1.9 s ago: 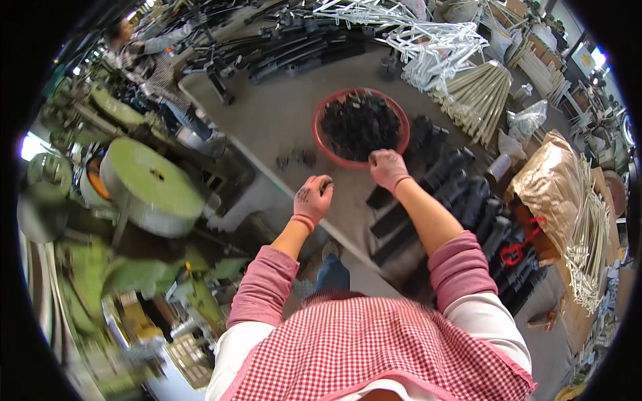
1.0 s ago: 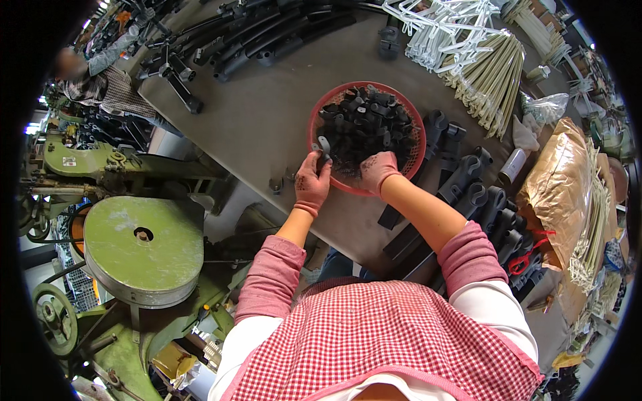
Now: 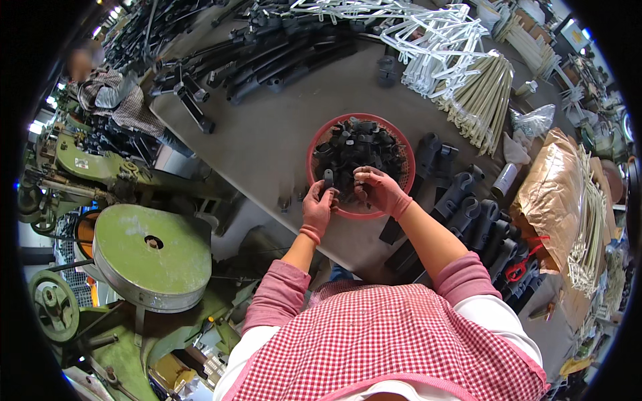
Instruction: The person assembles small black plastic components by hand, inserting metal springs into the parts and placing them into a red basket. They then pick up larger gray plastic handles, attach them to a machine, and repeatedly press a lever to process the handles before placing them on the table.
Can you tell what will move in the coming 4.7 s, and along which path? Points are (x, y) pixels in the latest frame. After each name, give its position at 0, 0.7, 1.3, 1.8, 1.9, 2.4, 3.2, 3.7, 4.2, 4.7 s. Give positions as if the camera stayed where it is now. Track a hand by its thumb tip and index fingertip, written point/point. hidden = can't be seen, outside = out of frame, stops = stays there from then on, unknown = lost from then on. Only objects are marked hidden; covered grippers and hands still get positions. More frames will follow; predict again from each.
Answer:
black plastic clip: (327, 184) (378, 190) (378, 175) (394, 195) (387, 215) (318, 234) hidden hidden hidden hidden
black plastic clip: hidden hidden hidden hidden hidden hidden hidden (386, 202) (373, 203) (384, 199)
bunch of small metal springs: (359, 183) (384, 194) (408, 176) (389, 198) (391, 216) (383, 233) (441, 222) (407, 220) (389, 218) (403, 214)
left hand: (331, 188)/(333, 183) (373, 195)/(376, 183) (368, 175)/(370, 176) (368, 193)/(376, 189) (368, 211)/(373, 207) (322, 237)/(320, 227) (374, 196)/(378, 193) (396, 223)/(402, 210) (382, 217)/(387, 210) (393, 210)/(398, 210)
right hand: (361, 174)/(356, 174) (398, 188)/(389, 189) (411, 183)/(405, 179) (389, 200)/(384, 194) (384, 214)/(380, 209) (388, 226)/(379, 236) (443, 218)/(438, 208) (416, 219)/(400, 224) (399, 219)/(388, 231) (417, 219)/(411, 211)

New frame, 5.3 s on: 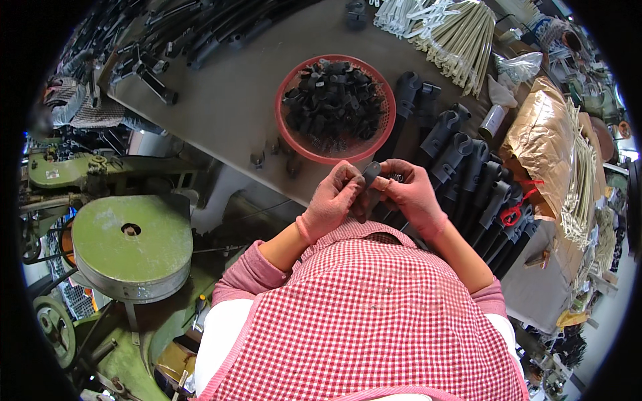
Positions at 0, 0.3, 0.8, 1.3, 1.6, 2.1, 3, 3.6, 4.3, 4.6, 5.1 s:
black plastic clip: (369, 175) (344, 172) (332, 181) stops
black plastic clip: hidden hidden hidden (340, 107) (343, 109) (353, 157) (351, 192) stops
black plastic clip: hidden hidden hidden hidden hidden hidden hidden hidden (327, 114) (337, 115) (373, 112)
bunch of small metal springs: hidden hidden hidden (384, 153) (384, 141) (386, 142) (389, 144) (380, 127) (380, 130) (398, 126) (404, 131)
left hand: (357, 180)/(359, 179) (331, 173)/(333, 164) (350, 109)/(346, 94) (338, 109)/(339, 108) (336, 109)/(343, 114) (348, 168)/(351, 163) (348, 110)/(352, 111) (335, 107)/(334, 101) (320, 129)/(322, 128) (326, 125)/(325, 124) (383, 126)/(388, 123)
right hand: (374, 179)/(370, 175) (346, 193)/(347, 183) (351, 192)/(348, 191) (397, 151)/(388, 150) (392, 136)/(387, 140) (358, 176)/(357, 160) (401, 150)/(390, 143) (395, 135)/(386, 131) (391, 138)/(384, 133) (409, 138)/(403, 132) (417, 141)/(408, 136)

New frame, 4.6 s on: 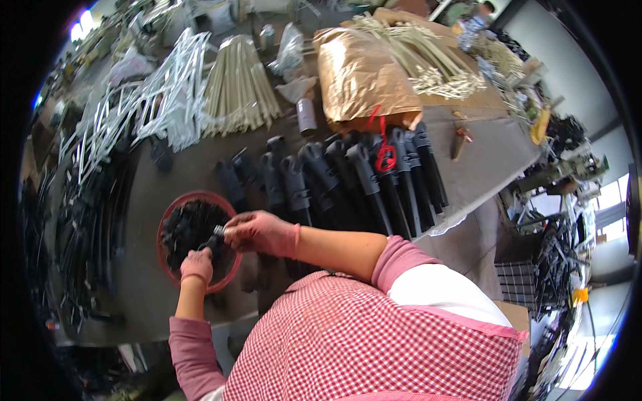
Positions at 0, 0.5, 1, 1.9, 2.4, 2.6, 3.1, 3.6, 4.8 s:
black plastic clip: (208, 245) (199, 240) (197, 264) (198, 270) (194, 275) (196, 274) (193, 274) stops
bunch of small metal springs: (219, 231) (223, 229) (217, 251) (219, 260) (214, 262) (219, 268) (215, 266) (214, 269) (212, 271)
left hand: (208, 258)/(208, 257) (211, 241)/(214, 234) (210, 254)/(214, 247) (214, 266)/(217, 256) (211, 269)/(211, 258) (217, 273)/(217, 262) (211, 272)/(212, 259) (212, 274)/(212, 264) (206, 276)/(207, 268)
right hand: (230, 230)/(226, 228) (235, 226)/(230, 229) (224, 255)/(225, 250) (221, 260)/(222, 264) (222, 264)/(219, 258) (223, 263)/(224, 271) (221, 267)/(218, 265) (221, 269)/(218, 270) (221, 271)/(213, 264)

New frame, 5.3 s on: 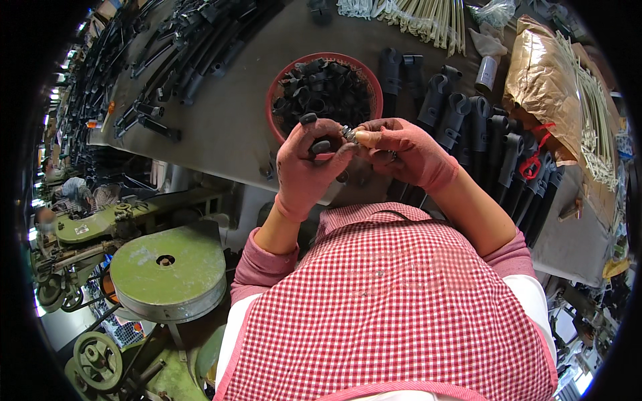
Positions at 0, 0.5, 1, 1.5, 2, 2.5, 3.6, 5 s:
black plastic clip: (315, 135) (325, 134) (325, 132) (329, 137) (313, 126) (337, 130) (318, 182) hidden
bunch of small metal springs: (348, 133) (356, 140) (353, 131) (349, 131) (349, 126) (354, 128) (355, 175) (367, 137)
left hand: (349, 149)/(339, 133) (350, 155)/(344, 140) (350, 143)/(351, 133) (353, 143)/(350, 132) (334, 131)/(344, 129) (330, 143)/(344, 140) (322, 186)/(316, 178) (344, 137)/(351, 130)
right hand: (365, 131)/(358, 142) (364, 138)/(358, 145) (357, 138)/(354, 148) (358, 124)/(352, 132) (364, 128)/(356, 131) (356, 136)/(357, 129) (365, 172)/(356, 166) (377, 134)/(373, 137)

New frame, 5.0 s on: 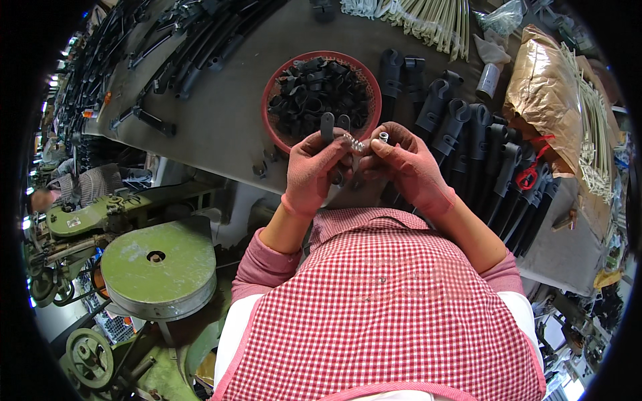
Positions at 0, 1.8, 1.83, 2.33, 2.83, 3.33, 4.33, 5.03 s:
black plastic clip: (332, 128) (337, 196) (336, 195) (331, 192) (327, 189) stops
black plastic clip: hidden hidden hidden hidden hidden (349, 129) (359, 143) (345, 191)
bunch of small metal springs: (365, 143) hidden hidden (385, 177) (406, 150) (393, 136) hidden hidden
left hand: (341, 142)/(348, 135) (335, 202)/(337, 201) (334, 204)/(337, 201) (333, 180)/(326, 172) (332, 118)/(332, 118) (345, 137)/(342, 128) (353, 153)/(354, 149) (341, 192)/(335, 181)
right hand: (375, 141)/(371, 143) (347, 199)/(343, 195) (347, 203)/(343, 199) (384, 161)/(376, 173) (410, 149)/(405, 148) (399, 136)/(394, 133) (367, 154)/(363, 147) (365, 120)/(371, 115)

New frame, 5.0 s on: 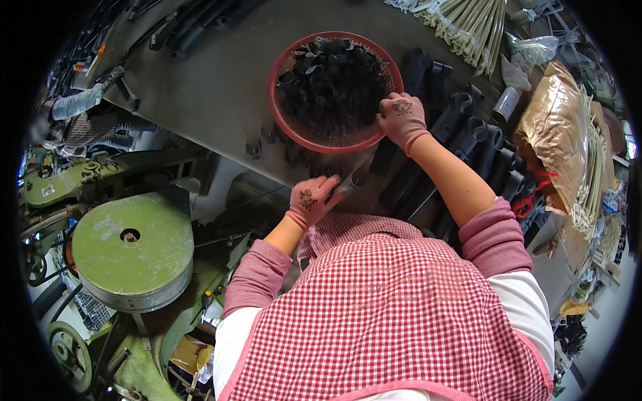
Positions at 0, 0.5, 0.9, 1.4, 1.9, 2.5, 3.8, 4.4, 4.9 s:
black plastic clip: hidden (359, 133) (311, 116) (309, 111) (312, 106) (325, 95) (325, 91) (343, 96) (318, 75)
bunch of small metal springs: hidden hidden hidden hidden hidden (345, 101) (353, 104) (364, 118) (387, 94)
left hand: (340, 188)/(335, 175) (356, 140)/(358, 131) (321, 123)/(315, 114) (320, 118)/(313, 107) (318, 114)/(313, 106) (329, 105)/(332, 100) (337, 100)/(342, 96) (355, 116)/(361, 108) (325, 78)/(333, 82)
right hand: (379, 116)/(385, 112) (364, 118)/(361, 121) (325, 142)/(334, 136) (334, 129)/(340, 126) (316, 126)/(322, 127) (351, 93)/(351, 96) (365, 115)/(365, 107) (379, 121)/(368, 125) (392, 98)/(385, 96)

